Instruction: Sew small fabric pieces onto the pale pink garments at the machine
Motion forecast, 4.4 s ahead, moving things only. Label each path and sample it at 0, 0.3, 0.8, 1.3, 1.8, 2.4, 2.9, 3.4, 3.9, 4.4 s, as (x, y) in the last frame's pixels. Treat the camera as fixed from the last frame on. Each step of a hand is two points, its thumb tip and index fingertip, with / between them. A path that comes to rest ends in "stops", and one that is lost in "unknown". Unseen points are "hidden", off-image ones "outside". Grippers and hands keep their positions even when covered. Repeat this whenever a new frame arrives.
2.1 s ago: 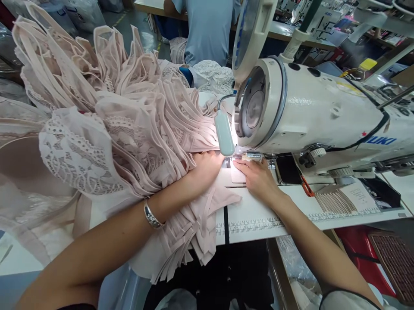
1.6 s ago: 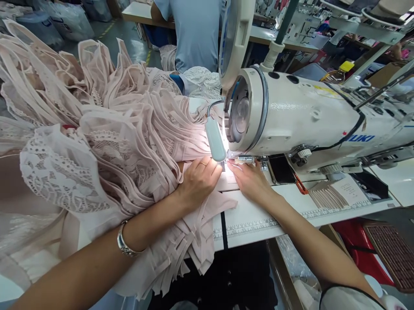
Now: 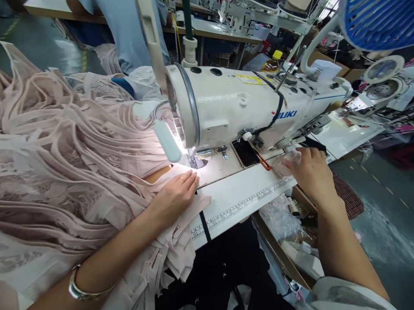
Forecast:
small pale pink fabric tab: (293, 158) (293, 151) (214, 163) (204, 173) (201, 173) (197, 173) (203, 171) (202, 169) stops
pale pink lace garment: (169, 176) (164, 176) (169, 177) (170, 176) (174, 177) (168, 178) (170, 184) (169, 180) (167, 178) (165, 177)
left hand: (187, 185)/(198, 180) (184, 183)/(194, 176) (185, 187)/(195, 177) (186, 185)/(194, 176) (190, 188)/(200, 178) (189, 183)/(193, 183) (198, 182)/(204, 175) (198, 180)/(203, 177) (195, 177)/(200, 176) (195, 176)/(199, 173)
right hand: (283, 158)/(287, 153) (296, 154)/(293, 158) (226, 170)/(218, 168) (207, 173)/(210, 177) (201, 167)/(203, 172) (200, 175)/(195, 176) (209, 169)/(194, 167) (213, 169)/(195, 166) (207, 167)/(194, 166) (207, 168)/(193, 166)

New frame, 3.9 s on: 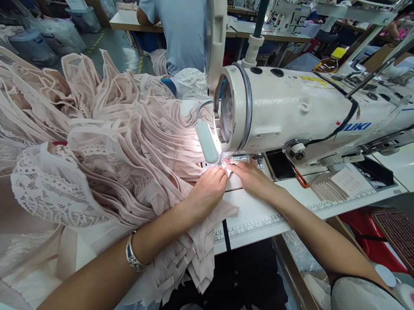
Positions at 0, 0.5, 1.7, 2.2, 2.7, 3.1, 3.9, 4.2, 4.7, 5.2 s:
small pale pink fabric tab: (229, 171) (229, 170) (228, 174) (228, 175) (228, 175) (226, 176) (228, 180) (231, 179) stops
pale pink lace garment: (196, 175) (195, 174) (195, 170) (195, 168) (194, 165) (192, 167) (191, 164) (192, 156) stops
left hand: (222, 179)/(227, 179) (222, 178)/(226, 175) (221, 179)/(222, 184) (231, 198)/(221, 178) (218, 178)/(220, 177) (217, 175)/(220, 172) (214, 173)/(214, 173) (215, 168)/(218, 162) stops
right hand: (235, 171)/(221, 167) (234, 172)/(221, 167) (241, 175)/(228, 179) (239, 178)/(225, 181) (240, 177)/(224, 178) (239, 175)/(222, 173) (237, 172)/(224, 164) (238, 172)/(228, 172) (243, 174)/(224, 168) (240, 173)/(223, 166)

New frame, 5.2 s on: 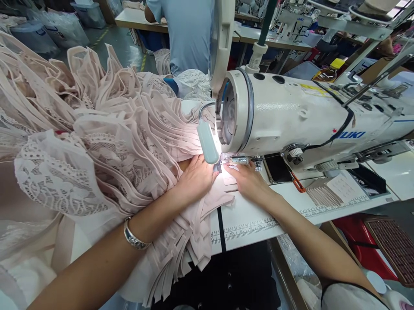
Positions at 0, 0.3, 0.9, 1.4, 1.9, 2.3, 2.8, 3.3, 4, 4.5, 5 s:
small pale pink fabric tab: hidden hidden hidden hidden hidden hidden hidden (331, 190) (278, 190) (223, 183) (221, 180)
pale pink lace garment: hidden hidden (213, 202) (213, 202) (213, 202) (202, 207) (206, 180) (198, 172) (198, 173) (197, 172) (195, 170)
left hand: (216, 169)/(217, 165) (215, 170)/(216, 163) (214, 170)/(214, 166) (207, 169)/(204, 155) (208, 168)/(210, 161) (191, 212)/(185, 225) (203, 209)/(219, 207) (201, 213)/(212, 186) (213, 189)/(210, 196) (197, 187)/(211, 182) (207, 184)/(209, 190)
right hand: (239, 175)/(221, 168) (238, 175)/(221, 166) (233, 175)/(221, 166) (240, 171)/(229, 166) (229, 172)/(227, 166) (220, 213)/(219, 216) (229, 190)/(230, 185) (334, 185)/(331, 186) (297, 180)/(284, 184) (231, 185)/(228, 180) (232, 183)/(219, 178)

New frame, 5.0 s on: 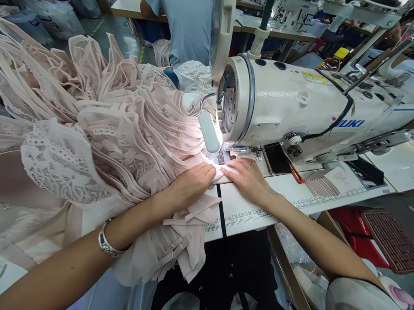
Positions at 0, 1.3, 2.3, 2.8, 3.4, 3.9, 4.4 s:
small pale pink fabric tab: (222, 171) (237, 167) (226, 170) (229, 169) (228, 169) stops
left hand: (208, 174)/(210, 181) (216, 180)/(219, 172) (210, 172)/(219, 167) (218, 186)/(226, 172) (218, 182)/(219, 180) (219, 183)/(227, 170) (222, 186)/(227, 168)
right hand: (232, 174)/(220, 169) (249, 171)/(242, 171) (228, 164)/(229, 168) (231, 162)/(232, 168) (232, 169)/(223, 166) (239, 166)/(221, 160) (238, 165)/(221, 159)

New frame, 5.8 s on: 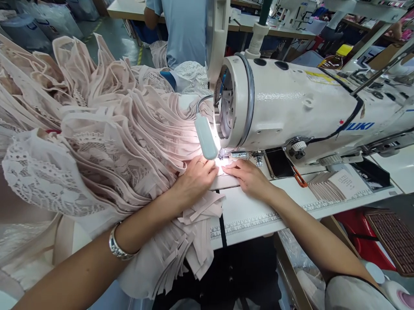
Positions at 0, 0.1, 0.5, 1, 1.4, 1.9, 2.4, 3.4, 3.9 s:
left hand: (211, 171)/(214, 173) (211, 172)/(214, 173) (215, 175)/(224, 176) (213, 175)/(219, 180) (205, 176)/(218, 176) (207, 173)/(220, 171) (206, 170)/(216, 170) (199, 169)/(204, 168) unknown
right hand: (237, 173)/(220, 171) (237, 172)/(221, 170) (239, 169)/(226, 170) (236, 174)/(223, 179) (238, 176)/(222, 180) (238, 174)/(221, 174) (239, 173)/(219, 168) (237, 166)/(227, 161) (239, 169)/(225, 163)

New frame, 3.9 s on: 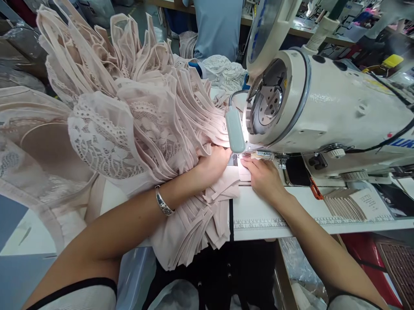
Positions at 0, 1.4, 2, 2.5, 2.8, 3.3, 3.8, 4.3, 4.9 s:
small pale pink fabric tab: hidden hidden hidden (366, 199) (382, 199) (257, 167) (243, 173) (244, 172) (241, 169)
right hand: (254, 169)/(241, 161) (245, 167)/(239, 158) (252, 166)/(241, 159) (353, 194)/(355, 194) (391, 197)/(375, 200) (268, 177)/(259, 172) (248, 171)/(246, 173) (247, 165)/(247, 171) (243, 173)/(237, 172)

